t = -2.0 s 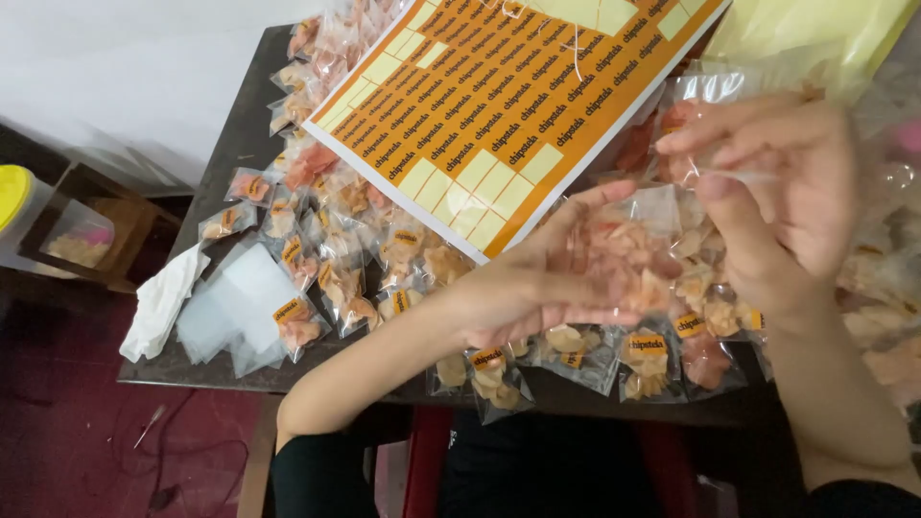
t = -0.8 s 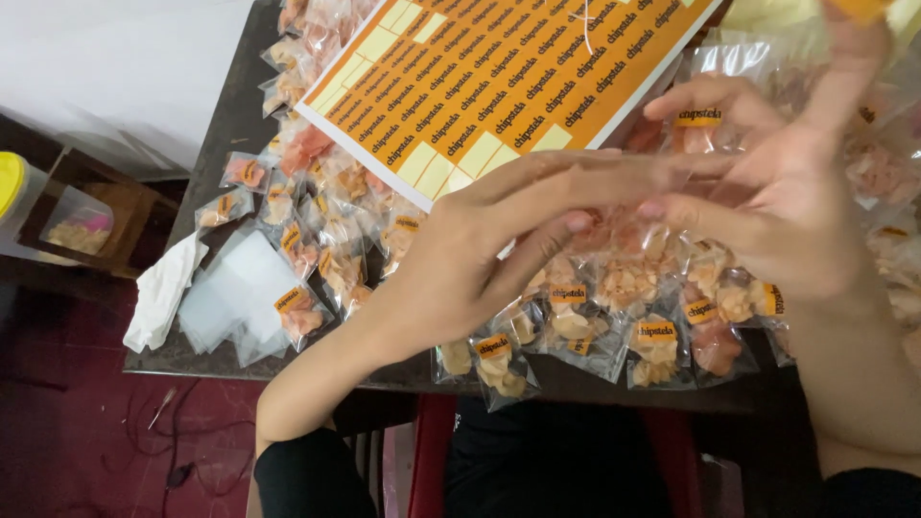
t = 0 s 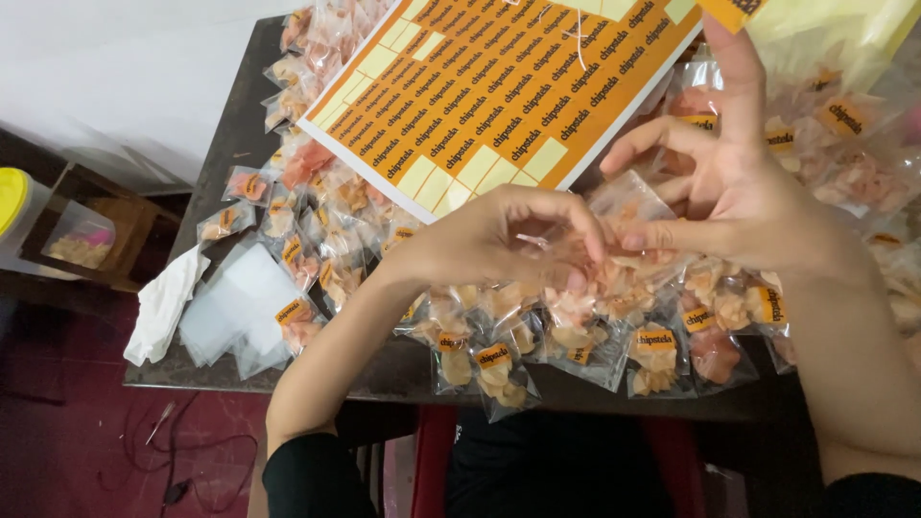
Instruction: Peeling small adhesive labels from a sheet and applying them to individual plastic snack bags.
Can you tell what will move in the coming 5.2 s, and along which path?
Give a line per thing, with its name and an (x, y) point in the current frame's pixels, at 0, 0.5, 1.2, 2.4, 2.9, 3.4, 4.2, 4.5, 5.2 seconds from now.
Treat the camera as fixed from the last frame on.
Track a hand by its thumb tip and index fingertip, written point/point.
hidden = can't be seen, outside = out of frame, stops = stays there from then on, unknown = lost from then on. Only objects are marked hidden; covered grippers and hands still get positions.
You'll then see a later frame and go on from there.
clear bag of pink-orange chips: (612, 252) (617, 209) (603, 236) (588, 238) (577, 234) (565, 219) (579, 211) (577, 205) (568, 192)
orange chipstela label: (731, 10) outside (716, 16) (634, 132) (622, 154) (625, 149) (677, 204) (662, 216) (635, 227)
left hand: (580, 288)/(599, 268) (589, 251)/(627, 216) (574, 246)/(612, 210) (563, 243)/(602, 178) (567, 254)/(589, 160) (555, 239)/(567, 145) (590, 274)/(587, 165) (587, 267)/(581, 162) (585, 249)/(570, 151)
right hand: (634, 236)/(700, 27) (647, 211)/outside (619, 196)/(688, 52) (623, 218)/(648, 131) (614, 231)/(635, 149) (616, 238)/(626, 135) (674, 219)/(678, 196) (658, 230)/(657, 216) (651, 222)/(636, 211)

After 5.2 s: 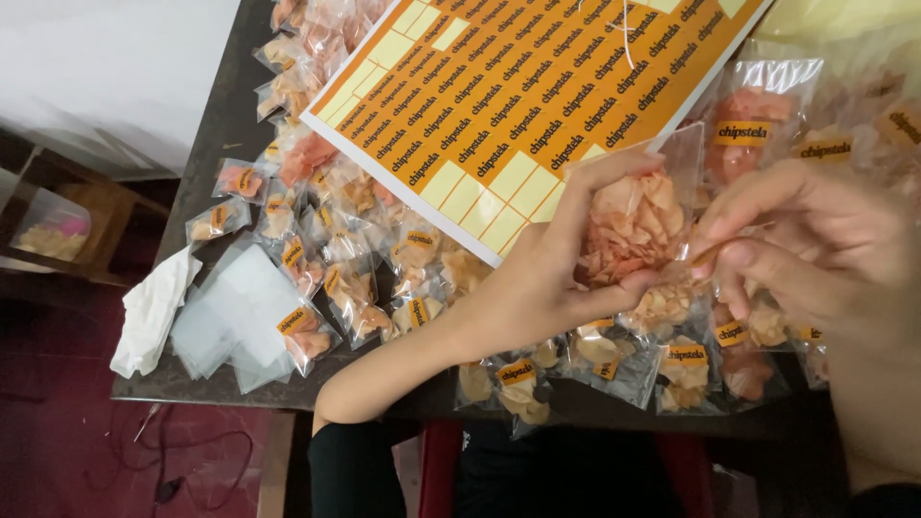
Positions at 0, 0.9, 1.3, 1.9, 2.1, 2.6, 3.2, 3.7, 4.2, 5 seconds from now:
clear bag of pink-orange chips: (638, 216) (647, 218) (649, 219) (647, 216) (645, 215) (647, 216) (652, 215) (661, 204) (666, 205) (654, 222)
orange chipstela label: (708, 255) (656, 241) (651, 244) (650, 245) (650, 242) (651, 242) (650, 236) (655, 228) (664, 232) (657, 245)
left hand: (649, 278)/(649, 173) (656, 280)/(665, 180) (653, 278)/(664, 181) (658, 282)/(664, 181) (656, 277)/(661, 181) (658, 276)/(658, 179) (638, 246)/(656, 191) (635, 249)/(633, 184) (647, 248)/(667, 171) (643, 249)/(674, 183)
right hand: (727, 250)/(712, 238) (679, 246)/(668, 226) (668, 251)/(663, 229) (664, 251)/(659, 230) (663, 248)/(658, 223) (668, 247)/(662, 233) (669, 242)/(670, 231) (672, 235)/(724, 176) (678, 237)/(710, 190) (689, 245)/(701, 177)

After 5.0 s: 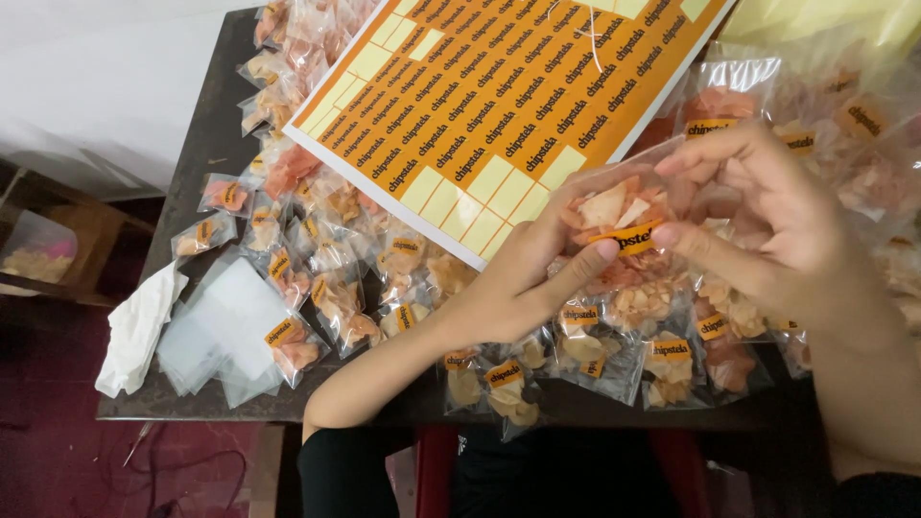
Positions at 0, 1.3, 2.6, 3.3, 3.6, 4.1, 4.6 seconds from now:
clear bag of pink-orange chips: (623, 217) (619, 223) (618, 236) stops
orange chipstela label: (627, 239) (622, 245) (618, 260) stops
left hand: (613, 243)/(639, 179) (618, 258)/(615, 233) (630, 279)/(629, 184) (615, 267)/(621, 176) (609, 254)/(623, 187) (628, 281)/(626, 183) (620, 270)/(623, 189)
right hand: (659, 238)/(666, 172) (637, 244)/(655, 179) (630, 245)/(639, 184) (627, 266)/(635, 188) (633, 266)/(647, 194) (632, 265)/(654, 192) (638, 254)/(645, 186)

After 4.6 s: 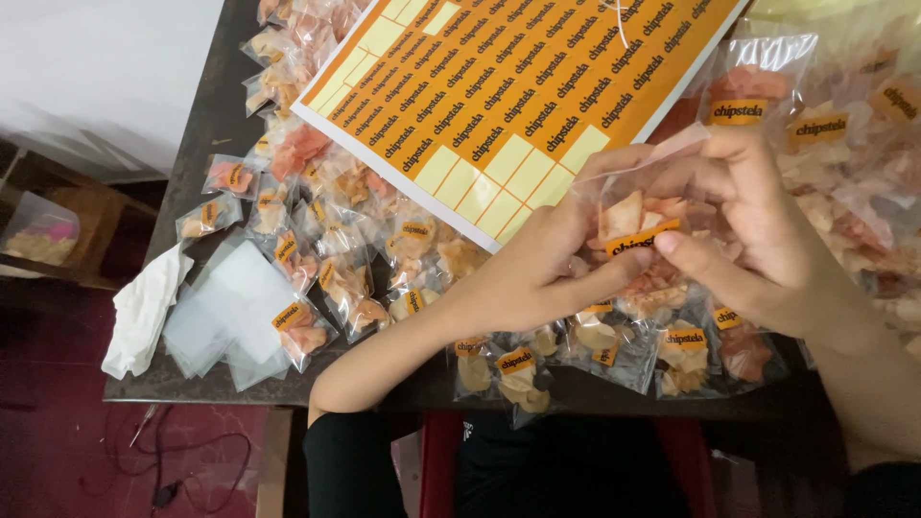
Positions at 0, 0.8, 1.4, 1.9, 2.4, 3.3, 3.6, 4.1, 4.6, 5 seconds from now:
left hand: (644, 253)/(653, 166) (643, 245)/(641, 215) (636, 257)/(661, 191) (647, 267)/(667, 189) (639, 263)/(662, 179) (638, 262)/(660, 183) (635, 265)/(655, 202) (644, 262)/(664, 202) (646, 258)/(662, 189) (627, 250)/(642, 233)
right hand: (664, 236)/(675, 164) (655, 252)/(671, 171) (665, 256)/(684, 180) (680, 246)/(680, 174) (678, 252)/(679, 179) (663, 260)/(676, 177) (676, 248)/(680, 184) (664, 260)/(675, 176) (658, 251)/(671, 178) (673, 241)/(675, 171)

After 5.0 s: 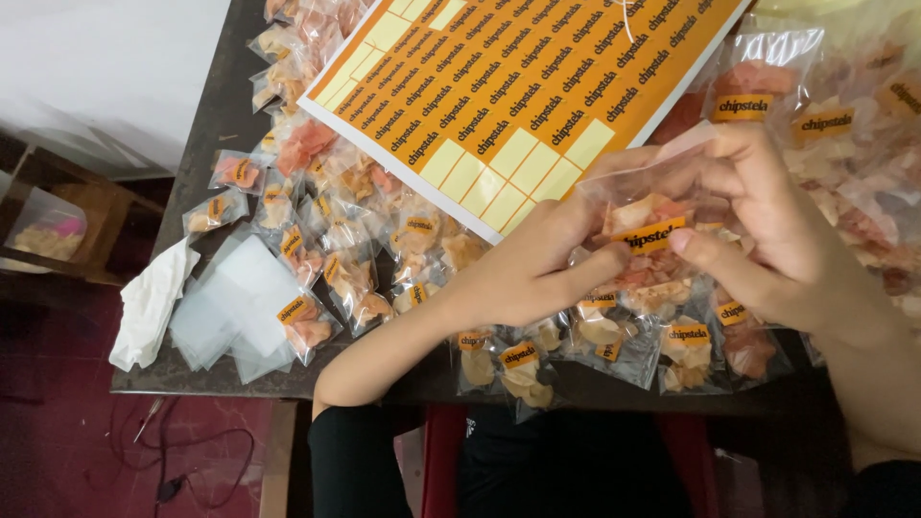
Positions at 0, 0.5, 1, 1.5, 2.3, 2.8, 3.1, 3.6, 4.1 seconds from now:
left hand: (629, 241)/(644, 224) (641, 233)/(661, 189) (653, 241)/(682, 188) (635, 233)/(668, 207) (654, 262)/(675, 178) (625, 255)/(641, 175) (654, 264)/(668, 182) (645, 265)/(670, 192) (631, 249)/(667, 179)
right hand: (675, 232)/(676, 163) (661, 227)/(670, 163) (664, 231)/(672, 168) (670, 232)/(686, 171) (659, 256)/(679, 175) (690, 247)/(688, 173) (665, 261)/(679, 173) (678, 247)/(683, 175) (681, 242)/(682, 173)

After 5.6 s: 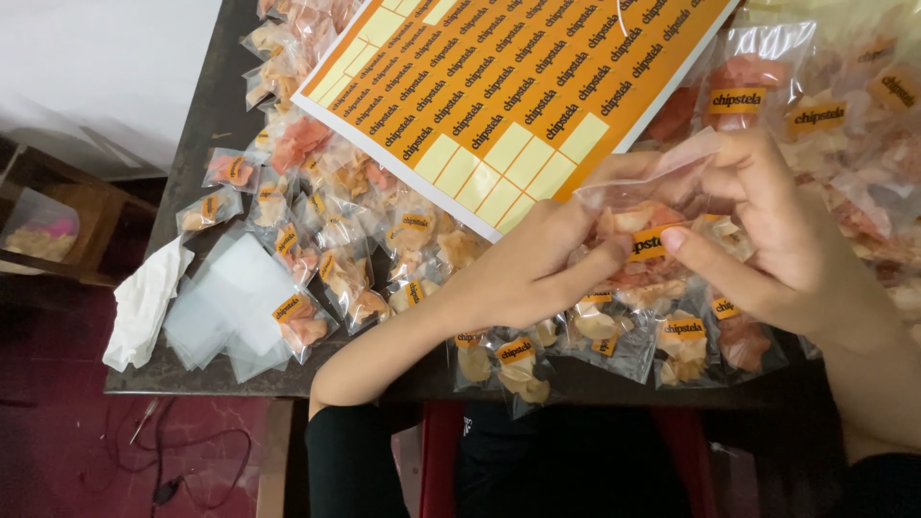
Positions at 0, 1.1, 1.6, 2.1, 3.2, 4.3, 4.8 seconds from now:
left hand: (628, 235)/(639, 242) (622, 251)/(649, 207) (628, 247)/(660, 214) (624, 246)/(656, 188) (633, 242)/(650, 221) (626, 233)/(654, 219) (616, 234)/(645, 219)
right hand: (669, 228)/(671, 162) (674, 229)/(660, 166) (654, 242)/(665, 163) (672, 221)/(663, 182) (659, 229)/(648, 178) (648, 245)/(644, 181) (650, 250)/(650, 175)

